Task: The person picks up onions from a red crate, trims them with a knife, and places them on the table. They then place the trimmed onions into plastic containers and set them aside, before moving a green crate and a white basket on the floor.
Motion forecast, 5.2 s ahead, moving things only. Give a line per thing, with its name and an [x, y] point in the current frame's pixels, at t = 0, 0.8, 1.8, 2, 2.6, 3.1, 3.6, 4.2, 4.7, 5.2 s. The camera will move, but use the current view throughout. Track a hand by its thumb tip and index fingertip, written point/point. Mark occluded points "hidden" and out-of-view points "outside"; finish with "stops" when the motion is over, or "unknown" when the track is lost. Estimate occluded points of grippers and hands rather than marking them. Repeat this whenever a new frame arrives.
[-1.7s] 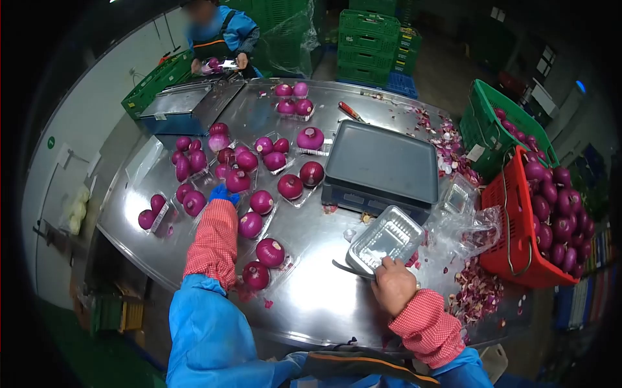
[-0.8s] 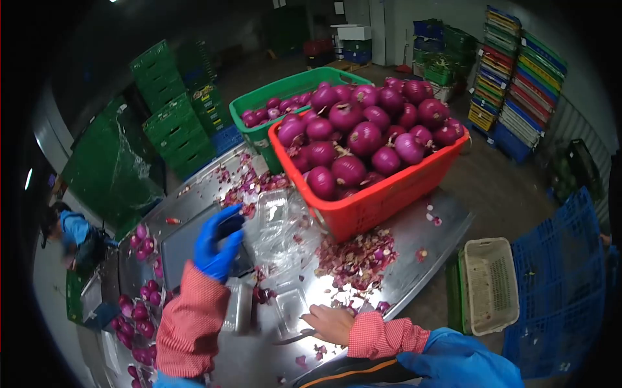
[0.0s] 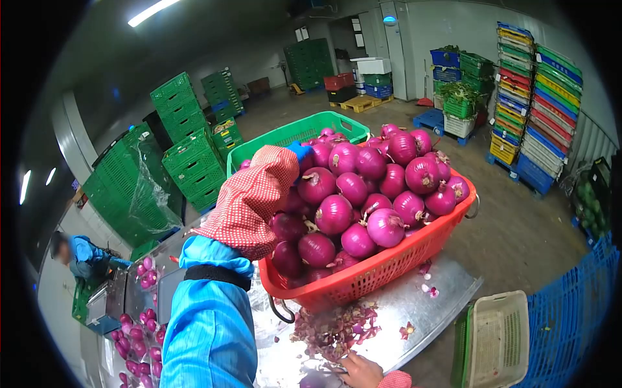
curved knife: [337, 368] [247, 372] [278, 370] [281, 377] [305, 355] [286, 376] [305, 368] [302, 367] [309, 374] [351, 363]
red onion: hidden [237, 363] [258, 376] [264, 378] [278, 372] [280, 377] [275, 377] [257, 374] stops
left hand: [304, 181]/[311, 152] [244, 386]/[231, 342] outside/[246, 356] outside/[252, 356] outside/[267, 350] outside/[275, 359] outside/[271, 361] outside/[251, 360] [250, 301]/[245, 274] [315, 203]/[332, 167]
right hand: [342, 373]/[342, 361] [271, 368]/[258, 355] [274, 380]/[276, 367] [274, 385]/[279, 380] [295, 367]/[293, 372] [307, 373]/[298, 363] [305, 374]/[299, 360] [295, 371]/[303, 366] [309, 379]/[314, 372] [348, 367]/[351, 363]

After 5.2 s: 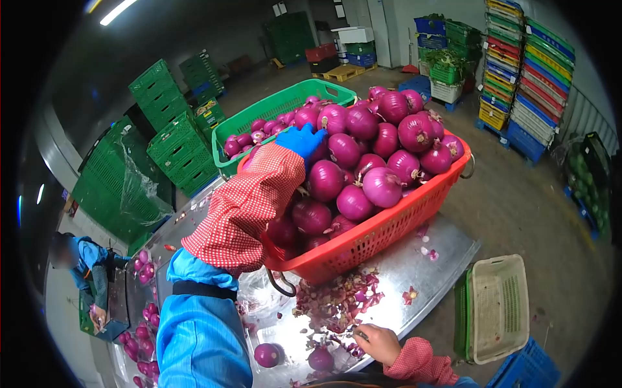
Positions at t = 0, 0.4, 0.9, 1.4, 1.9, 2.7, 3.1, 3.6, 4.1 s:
curved knife: [358, 334] [364, 304] [266, 362] [292, 363] [330, 336] [304, 336] [313, 329] [320, 323] [295, 358]
red onion: [315, 148] [271, 237] [295, 347] [290, 348] [287, 352] [308, 355] [292, 345] [310, 334] [309, 351]
left hand: [306, 168]/[322, 130] [244, 244]/[263, 210] [257, 359]/[278, 341] [275, 372]/[264, 342] [277, 384]/[266, 345] [303, 382]/[292, 340] [261, 353]/[288, 334] [299, 366]/[281, 327] [298, 379]/[290, 340]
right hand: [355, 338]/[358, 333] [358, 313]/[357, 309] [279, 354]/[274, 345] [315, 365]/[306, 356] [337, 344]/[335, 328] [305, 364]/[305, 353] [309, 348]/[314, 334] [309, 340]/[303, 337] [315, 346]/[307, 340]

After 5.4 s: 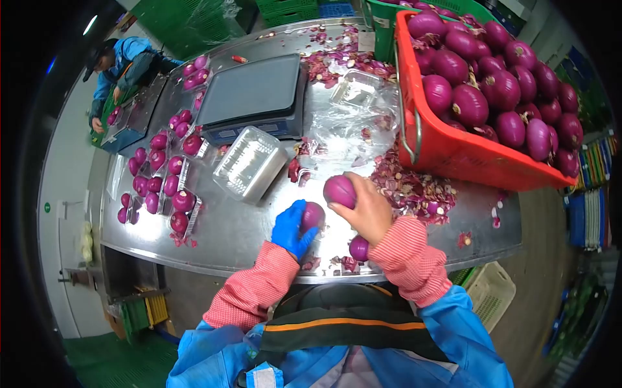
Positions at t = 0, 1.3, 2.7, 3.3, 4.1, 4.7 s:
curved knife: hidden [225, 195] [359, 245] [489, 208] [413, 232] [419, 207]
red onion: [310, 216] [189, 232] stops
red onion: [339, 191] [197, 210] stops
red onion: [501, 90] hidden [503, 91] [455, 135] [366, 217] [369, 221]
clear plastic tray: [316, 206] [202, 221] hidden hidden [213, 245] [213, 245]
clear plastic tray: [248, 162] [238, 161] [336, 215] stops
left hand: [315, 230]/[304, 201] [183, 220]/[178, 213] [507, 117]/[517, 71] [488, 130]/[483, 103] [381, 255]/[380, 177] [374, 251]/[371, 188]
right hand: [335, 207]/[348, 177] [238, 200]/[241, 191] [370, 244]/[379, 225] [478, 216]/[476, 207] [413, 237]/[428, 203] [407, 226]/[390, 234]

